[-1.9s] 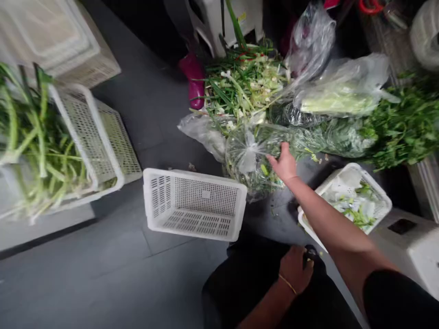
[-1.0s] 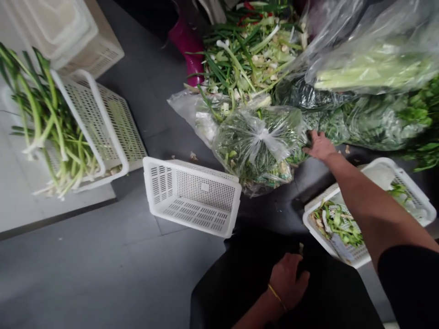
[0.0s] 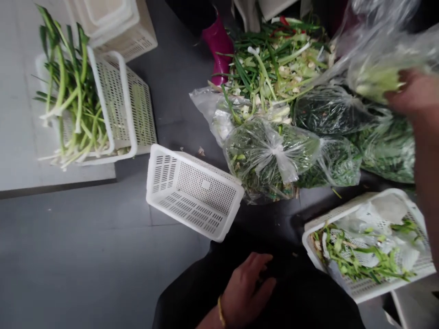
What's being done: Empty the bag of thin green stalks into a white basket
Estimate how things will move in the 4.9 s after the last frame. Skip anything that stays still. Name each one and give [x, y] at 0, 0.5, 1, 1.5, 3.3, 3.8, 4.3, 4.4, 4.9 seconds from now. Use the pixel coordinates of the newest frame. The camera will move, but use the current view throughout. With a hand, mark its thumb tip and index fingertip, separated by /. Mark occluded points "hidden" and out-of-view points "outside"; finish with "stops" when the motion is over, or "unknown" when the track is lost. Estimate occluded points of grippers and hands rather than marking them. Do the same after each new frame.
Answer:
clear plastic bag for dark green stalks: [331, 110] [328, 116] outside hidden outside outside outside outside outside
bunch of thin dark green stalks: [331, 111] [328, 119] outside hidden outside outside outside outside outside
leafy celery in a clear bag: [401, 73] [391, 90] stops
left hand: [230, 281]/[234, 260] [215, 290]/[215, 259] [225, 298]/[219, 268] [282, 293]/[278, 260] [248, 265]/[257, 263] [264, 272]/[255, 262] [257, 256]/[256, 255] stops
right hand: [335, 96]/[345, 82] [282, 139]/[291, 127] [320, 142]/[319, 147] [339, 255]/[329, 247] [268, 278]/[267, 269] [261, 269]/[266, 267] [267, 263]/[271, 260] [267, 267]/[267, 263] [264, 260]/[262, 257]

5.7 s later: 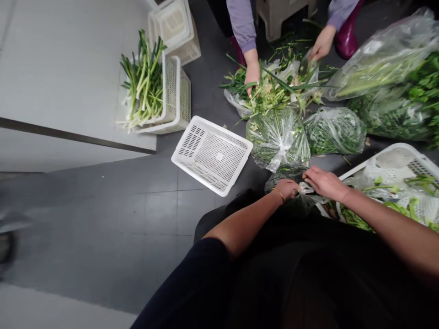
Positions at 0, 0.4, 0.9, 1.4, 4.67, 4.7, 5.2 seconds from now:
small white perforated basket: [212, 155] [212, 155] [212, 155] [212, 155] [174, 142] [176, 141] [185, 160]
clear plastic bag for dark green stalks: [294, 189] [295, 190] [295, 196] [293, 197] [189, 139] [191, 140] [182, 162]
bunch of thin dark green stalks: [295, 201] [295, 202] [291, 204] [289, 204] [200, 138] [200, 138] [198, 156]
left hand: [261, 189]/[259, 189] [259, 191]/[257, 192] [254, 192]/[251, 189] [254, 171]/[251, 172] [129, 156]/[127, 164] [132, 158]/[128, 164] [137, 200]/[134, 198]
right hand: [267, 181]/[266, 181] [271, 187]/[276, 190] [268, 185]/[267, 187] [261, 186]/[259, 181] [220, 177]/[219, 175] [220, 176]/[220, 174] [223, 177]/[224, 176]

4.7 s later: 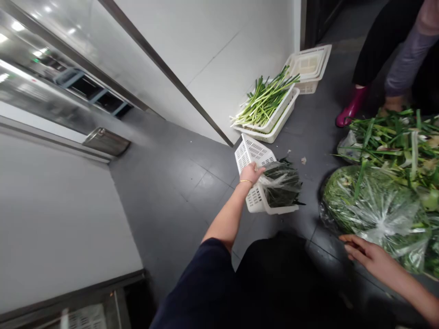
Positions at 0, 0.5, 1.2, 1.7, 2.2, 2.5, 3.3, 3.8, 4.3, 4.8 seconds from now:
small white perforated basket: [265, 177] [255, 194] [288, 205] [313, 265] stops
clear plastic bag for dark green stalks: [278, 183] [254, 196] [278, 206] [271, 215] [310, 197] [313, 194] [433, 271] outside outside outside
bunch of thin dark green stalks: [284, 185] [263, 196] [295, 206] [295, 241] stops
left hand: [222, 170]/[215, 173] [195, 201]/[193, 197] [223, 202]/[224, 210] [208, 195]/[218, 191] [237, 224]/[236, 203] [227, 196]/[234, 192] [295, 183]/[300, 173] [322, 259]/[322, 245] [378, 246]/[348, 244] unknown
right hand: [306, 249]/[300, 242] [302, 248]/[297, 245] [242, 235]/[246, 210] [247, 224]/[236, 216] [284, 184]/[281, 186] [304, 183]/[302, 190] outside/[432, 308] outside outside outside

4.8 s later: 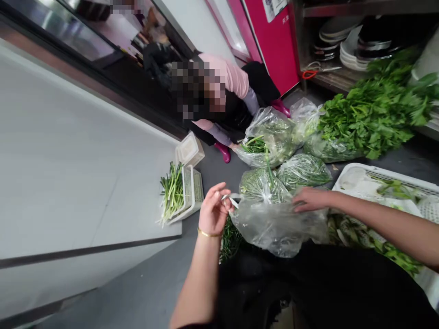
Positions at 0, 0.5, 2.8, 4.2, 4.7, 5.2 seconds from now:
clear plastic bag for dark green stalks: [276, 224] [274, 142] [299, 142] [268, 167] [252, 173] [256, 170]
large white perforated basket: [384, 215] [384, 215] [362, 248] [343, 247] [315, 237] [314, 245]
pile of green peelings and foam netting: [384, 221] [384, 221] [327, 276] [318, 275] [272, 255] [276, 268]
left hand: [184, 198]/[188, 189] [156, 164]/[162, 174] [237, 135]/[241, 119] [202, 191]/[207, 183] [199, 195]/[206, 200] [205, 207]/[208, 201]
right hand: [255, 213]/[254, 210] [305, 129]/[304, 127] [353, 307]/[332, 268] unknown

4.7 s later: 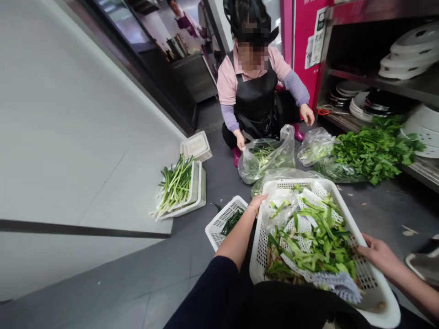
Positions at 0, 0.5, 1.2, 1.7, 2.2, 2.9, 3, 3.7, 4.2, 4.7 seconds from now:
clear plastic bag for dark green stalks: [285, 178] [289, 176] [265, 178] [313, 165] [320, 185] [314, 202] [314, 203] [332, 228] [342, 237] [346, 246]
large white perforated basket: [317, 249] [316, 254] [304, 237] [306, 244] [317, 257] [317, 267] [320, 268] [339, 290] [352, 299] [358, 303]
pile of green peelings and foam netting: [312, 239] [314, 252] [301, 244] [306, 244] [317, 257] [315, 262] [318, 261] [333, 274] [347, 281] [346, 279]
left hand: [231, 192]/[234, 198] [235, 203]/[237, 198] [245, 201]/[245, 196] [231, 201]/[235, 195] [234, 198]/[237, 193] [235, 192]/[234, 194] [237, 192]/[238, 195] [255, 209]/[253, 213] [260, 220]/[258, 225] [263, 225]/[262, 230]

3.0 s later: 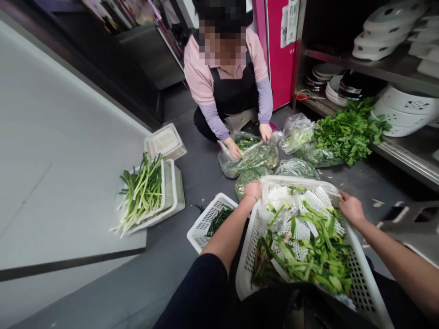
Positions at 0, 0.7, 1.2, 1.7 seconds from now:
clear plastic bag for dark green stalks: [298, 189] [314, 210] [323, 217] [326, 225]
large white perforated basket: [307, 251] [323, 267] [335, 274] [340, 276]
pile of green peelings and foam netting: [305, 245] [318, 254] [330, 258] [329, 256]
left hand: [223, 186]/[224, 189] [242, 202]/[241, 206] [248, 212]/[247, 218] [252, 217]/[251, 221]
right hand: [299, 201]/[298, 194] [313, 221]/[316, 223] [320, 229]/[322, 232] [327, 236]/[326, 238]

